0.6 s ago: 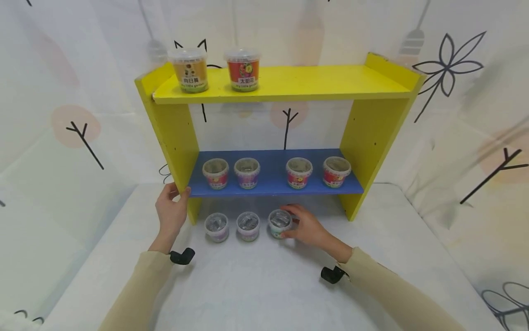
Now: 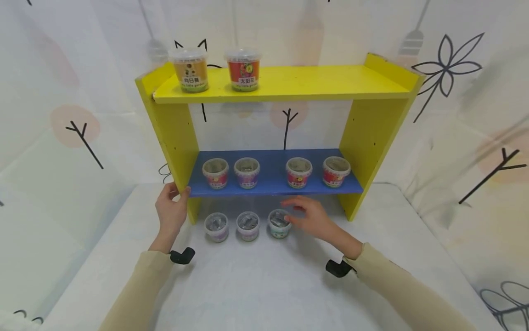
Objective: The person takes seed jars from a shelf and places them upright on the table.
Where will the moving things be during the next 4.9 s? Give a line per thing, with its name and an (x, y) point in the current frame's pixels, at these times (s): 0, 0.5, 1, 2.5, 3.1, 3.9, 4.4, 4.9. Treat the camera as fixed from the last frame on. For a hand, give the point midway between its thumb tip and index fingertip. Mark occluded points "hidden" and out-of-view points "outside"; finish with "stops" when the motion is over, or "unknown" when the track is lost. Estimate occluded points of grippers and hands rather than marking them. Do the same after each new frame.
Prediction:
red-label seed jar: (243, 70) (243, 70) (243, 70) (243, 70) (249, 71) (257, 72) (261, 74) (261, 88)
right hand: (291, 212) (297, 188) (308, 146) (260, 57) (262, 64) (267, 63) (273, 65) (275, 81)

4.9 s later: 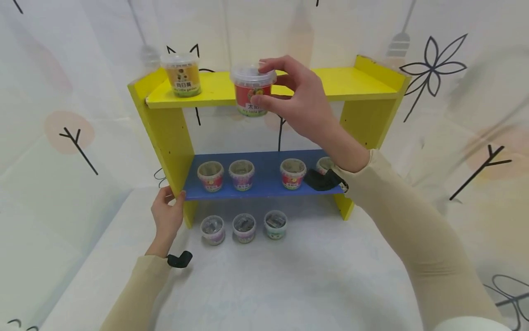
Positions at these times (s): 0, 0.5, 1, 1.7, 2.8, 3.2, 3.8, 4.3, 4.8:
red-label seed jar: (253, 91) (257, 116) (275, 138) (308, 168) (309, 211) (310, 220) (309, 225) stops
right hand: (265, 84) (270, 112) (286, 137) (320, 166) (320, 215) (319, 218) (318, 224) stops

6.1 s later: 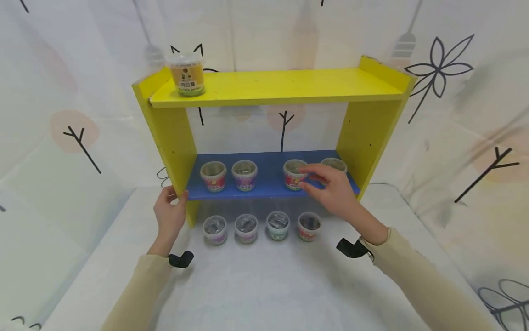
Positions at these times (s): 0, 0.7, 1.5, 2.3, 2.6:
right hand: (308, 180) (272, 132) (223, 72) (198, 68) (198, 68)

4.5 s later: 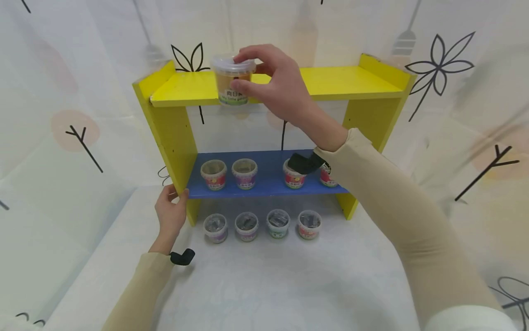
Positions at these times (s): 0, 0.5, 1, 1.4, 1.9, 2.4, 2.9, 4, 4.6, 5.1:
orange-label seed jar: (233, 80) (254, 101) (285, 143) (305, 175) (316, 183) (332, 192) (342, 202) (340, 223) stops
right hand: (242, 72) (265, 96) (295, 140) (316, 174) (326, 182) (343, 192) (351, 203) (350, 223) (349, 226) (354, 220)

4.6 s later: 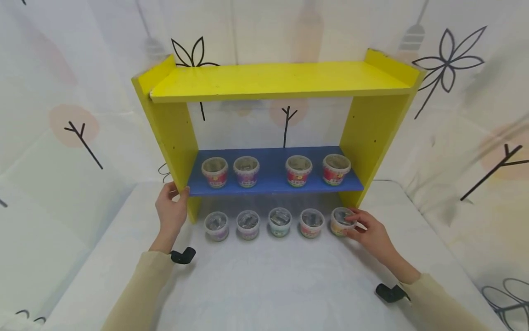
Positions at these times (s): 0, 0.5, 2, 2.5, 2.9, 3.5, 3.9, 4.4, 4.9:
left hand: (190, 184) (190, 184) (190, 185) (190, 184) (190, 185) (184, 188) (191, 187) (210, 182) (213, 174)
right hand: (351, 225) (357, 220) (376, 177) (372, 180) stops

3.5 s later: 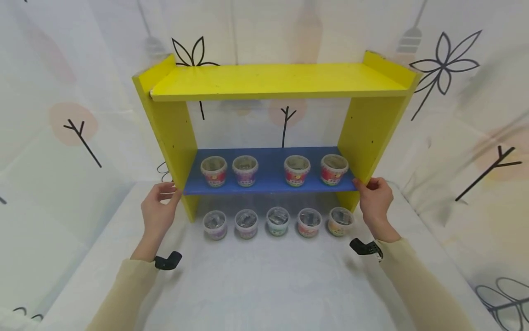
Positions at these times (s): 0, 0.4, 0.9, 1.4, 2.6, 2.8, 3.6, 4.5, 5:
pink-red-label seed jar: (213, 171) (213, 171) (213, 171) (213, 171) (212, 174) (211, 176) (216, 189) (268, 229) (295, 239)
left hand: (183, 186) (190, 186) (209, 181) (213, 173) (216, 170) (216, 172) (221, 187) (277, 226) (303, 238)

